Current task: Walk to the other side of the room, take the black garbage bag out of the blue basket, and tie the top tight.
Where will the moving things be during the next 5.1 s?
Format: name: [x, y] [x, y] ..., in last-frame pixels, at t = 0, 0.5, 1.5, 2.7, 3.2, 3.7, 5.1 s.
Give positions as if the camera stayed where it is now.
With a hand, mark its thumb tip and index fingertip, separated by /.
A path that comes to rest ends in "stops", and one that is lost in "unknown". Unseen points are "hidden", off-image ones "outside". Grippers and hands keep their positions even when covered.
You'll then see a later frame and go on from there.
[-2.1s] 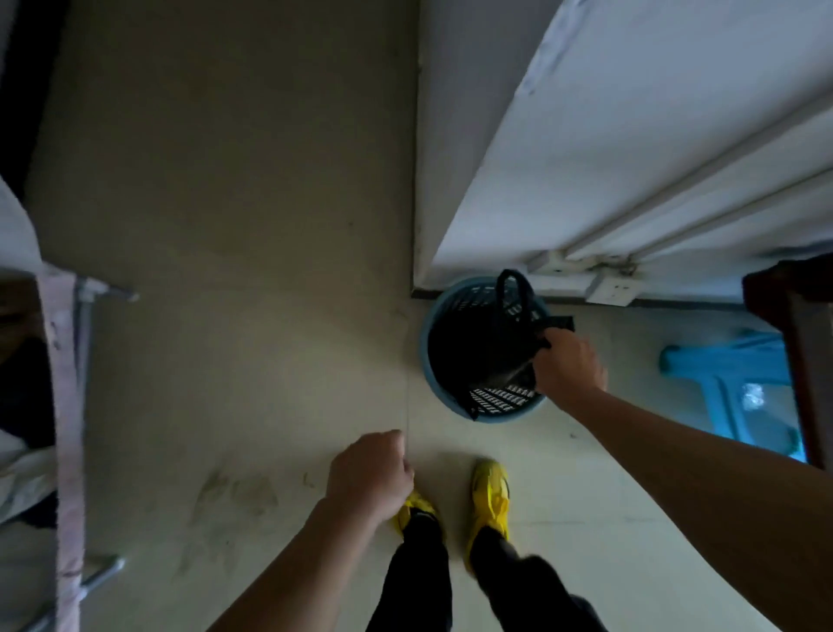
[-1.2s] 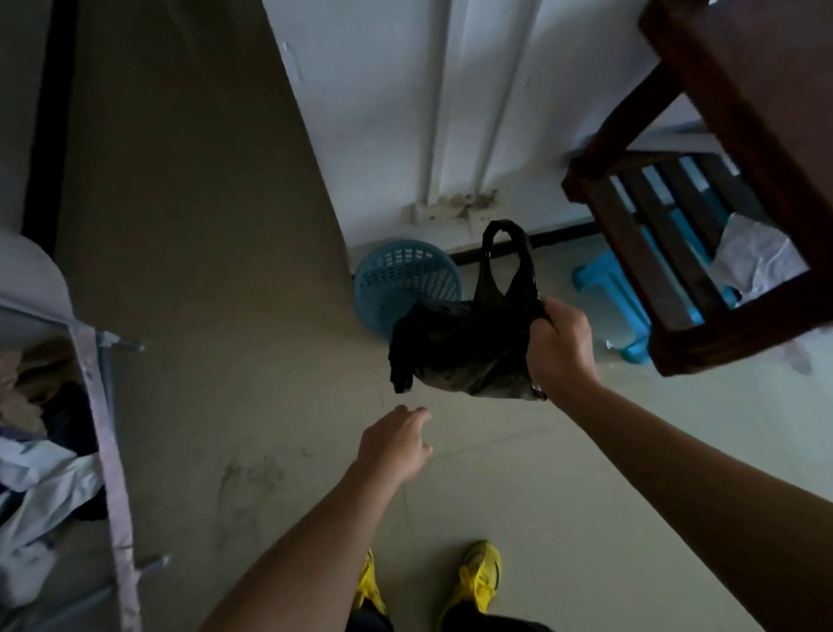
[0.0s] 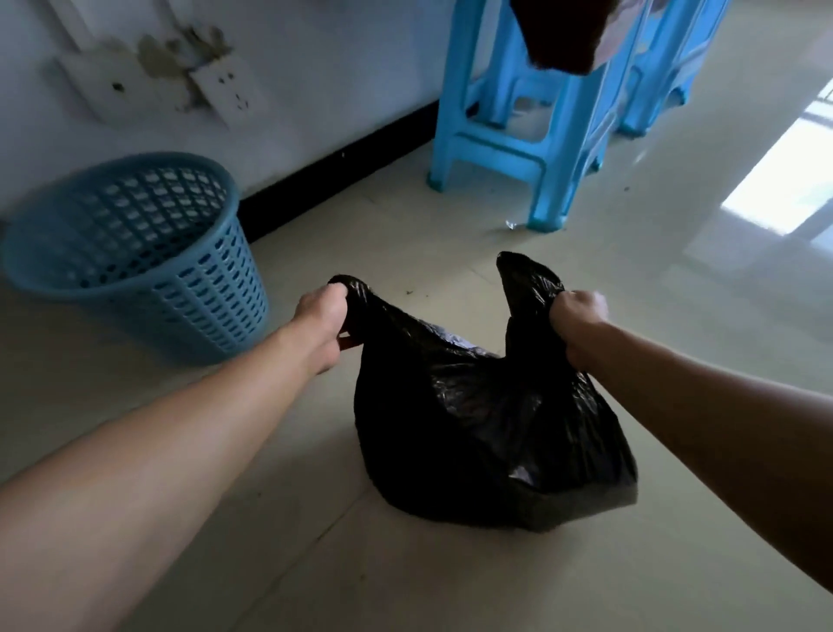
black garbage bag: [488, 430] [437, 397] [427, 373] [381, 423] [378, 418] [386, 396] [392, 440]
left hand: [346, 298]/[367, 294] [315, 274]/[331, 287] [334, 274]/[349, 280] [315, 327]/[314, 327] [334, 359]/[321, 356] [341, 266]/[357, 290] [338, 298]/[344, 326]
right hand: [562, 306]/[545, 309] [567, 233]/[544, 249] [491, 250]/[492, 262] [453, 279]/[427, 306] [431, 314]/[424, 324] [388, 306]/[391, 322] [424, 298]/[405, 311]

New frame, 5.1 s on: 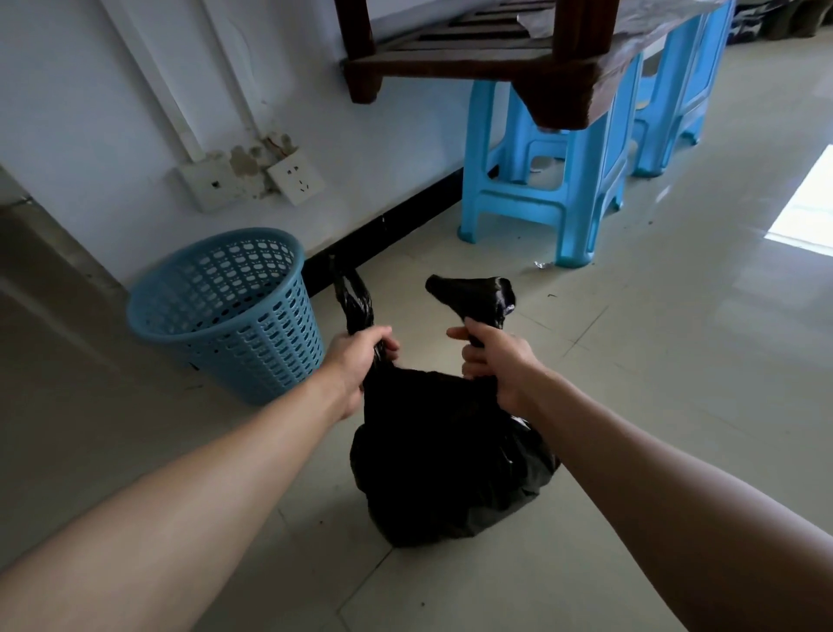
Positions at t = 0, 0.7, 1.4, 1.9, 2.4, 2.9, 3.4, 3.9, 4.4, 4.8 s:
black garbage bag: [445, 453] [418, 479] [391, 508] [442, 489] [448, 488] [458, 468] [413, 451] [452, 471] [433, 460] [442, 444]
left hand: [391, 327]/[396, 351] [380, 299]/[377, 294] [334, 322]/[349, 320] [345, 337]/[350, 344] [362, 375]/[375, 372] [432, 409]/[427, 374] [384, 373]/[374, 362] [435, 369]/[437, 389] [380, 359]/[381, 352] [295, 367]/[306, 360]
right hand: [464, 323]/[448, 336] [401, 408]/[389, 404] [368, 428]/[365, 429] [416, 330]/[412, 355] [405, 326]/[419, 340] [432, 306]/[406, 341] [433, 375]/[440, 378] [470, 350]/[468, 341] [439, 330]/[432, 345] [532, 367]/[520, 379]

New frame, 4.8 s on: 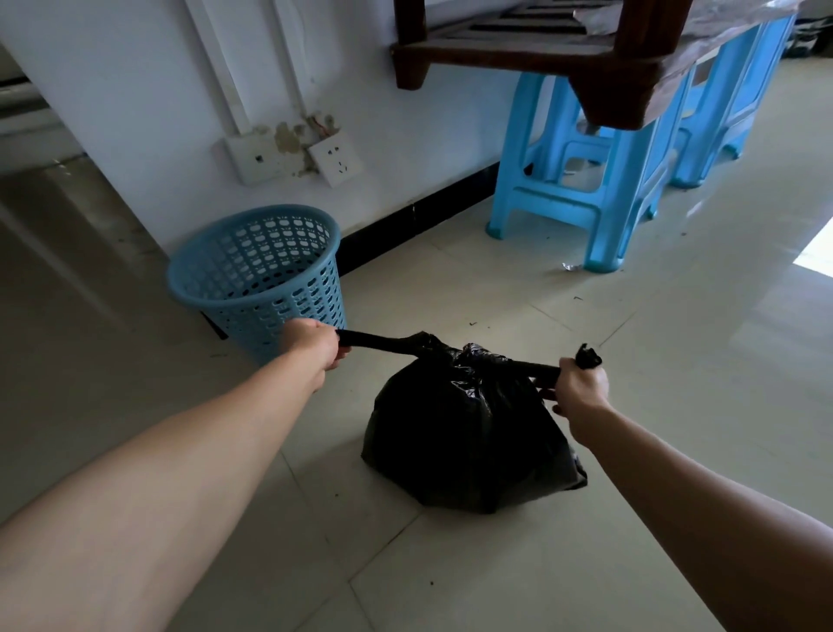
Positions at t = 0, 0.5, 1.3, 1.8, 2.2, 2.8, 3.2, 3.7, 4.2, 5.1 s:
black garbage bag: [466, 430] [460, 409] [450, 437] [447, 441] [461, 458] [459, 459] [460, 451] [453, 435] [443, 426] [439, 465]
left hand: [327, 341]/[339, 335] [415, 334]/[407, 349] [391, 403]/[369, 410] [389, 381]/[377, 395] [421, 335]/[422, 334] [403, 358]/[404, 340] [406, 354]/[414, 350] [444, 393]/[448, 365] [431, 383]/[425, 384] [410, 420]/[408, 425]
right hand: [562, 363]/[549, 374] [558, 316]/[550, 331] [491, 299]/[489, 328] [455, 334]/[446, 352] [447, 401]/[463, 399] [451, 389]/[454, 399] [473, 373]/[476, 391] [468, 344]/[458, 362] [464, 379]/[465, 370] [487, 361]/[490, 367]

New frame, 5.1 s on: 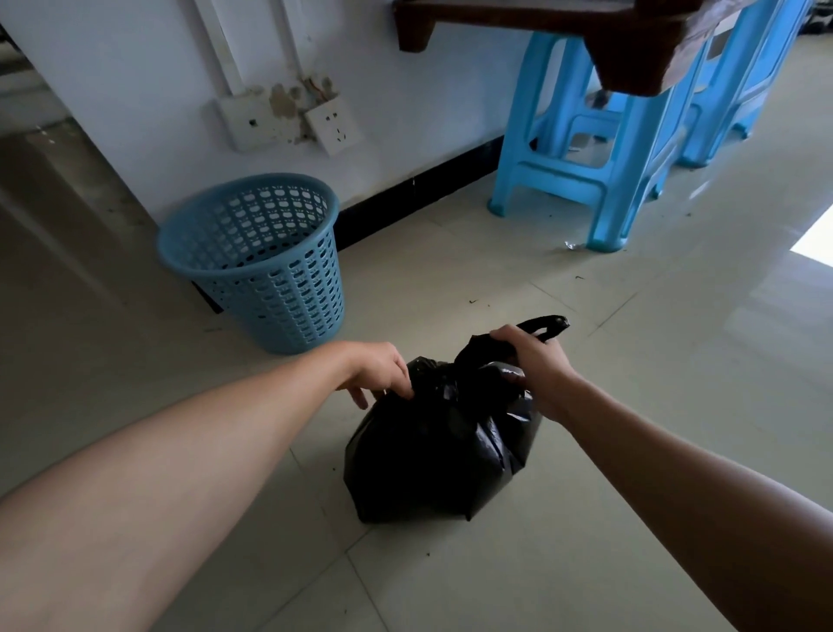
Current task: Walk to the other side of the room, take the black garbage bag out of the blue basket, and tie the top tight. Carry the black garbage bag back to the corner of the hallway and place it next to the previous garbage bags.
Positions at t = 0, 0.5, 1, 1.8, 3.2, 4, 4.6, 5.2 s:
black garbage bag: [440, 440] [445, 449] [447, 417] [450, 420] [385, 257] outside [174, 164] [27, 1]
left hand: [410, 395]/[409, 400] [455, 389]/[459, 378] [428, 351]/[442, 357] [427, 359]/[428, 358] [174, 444]/[150, 444] outside [25, 228]/[27, 232] outside
right hand: [490, 336]/[493, 343] [523, 342]/[524, 353] [518, 334]/[517, 343] [557, 318]/[560, 331] [396, 221]/[407, 222] outside [180, 181]/[190, 180] [8, 20]/[12, 14]

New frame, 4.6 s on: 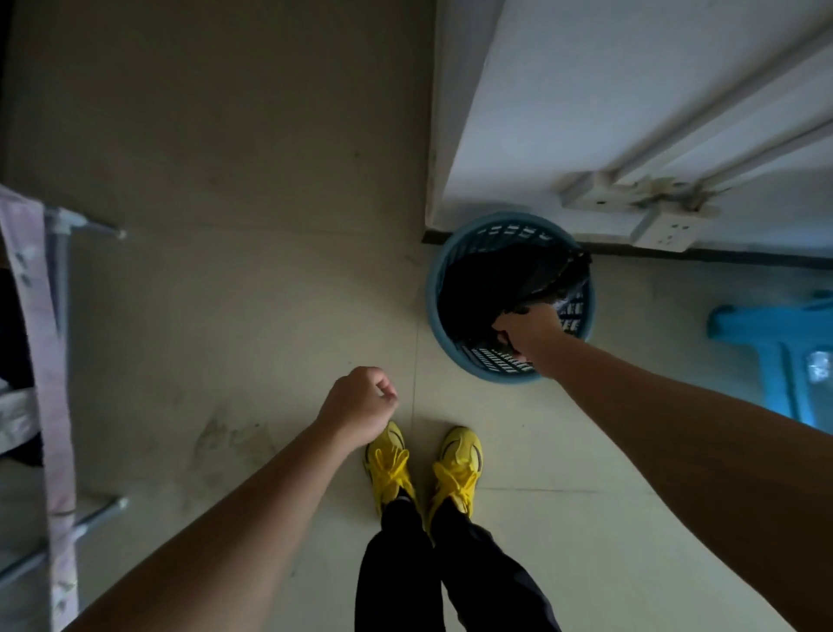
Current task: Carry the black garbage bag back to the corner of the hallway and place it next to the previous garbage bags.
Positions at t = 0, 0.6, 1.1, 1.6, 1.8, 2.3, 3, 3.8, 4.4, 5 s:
black garbage bag: [501, 289] [521, 257] [70, 611] hidden hidden hidden hidden hidden hidden hidden
left hand: [392, 389]/[393, 397] [403, 349]/[406, 357] outside unknown
right hand: [495, 326]/[502, 328] [493, 275]/[500, 290] outside unknown

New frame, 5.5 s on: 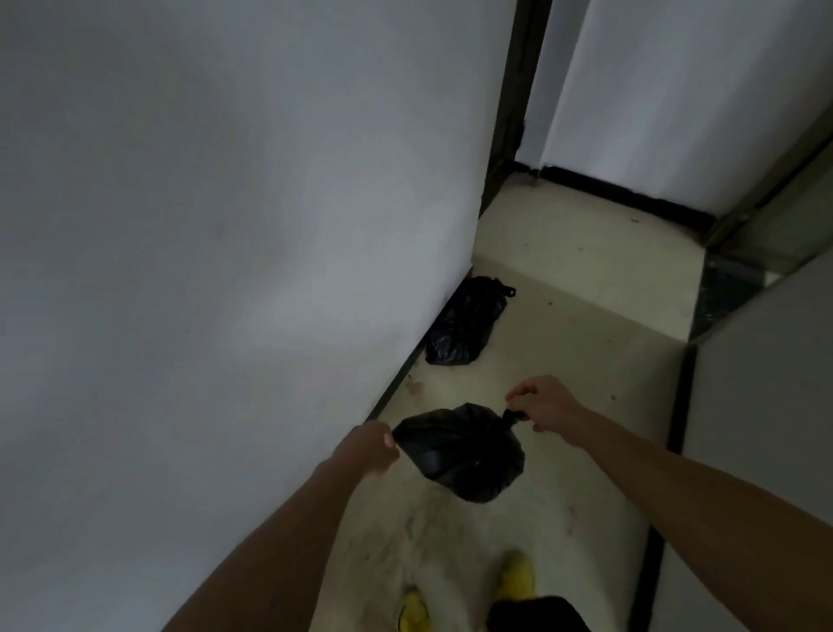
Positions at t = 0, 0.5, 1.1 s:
black garbage bag: [465, 451] [442, 342] [437, 375]
left hand: [393, 447]/[391, 452] [417, 364]/[415, 368] [410, 365]/[408, 367]
right hand: [507, 404]/[508, 406] [459, 339]/[462, 344] [435, 334]/[434, 336]

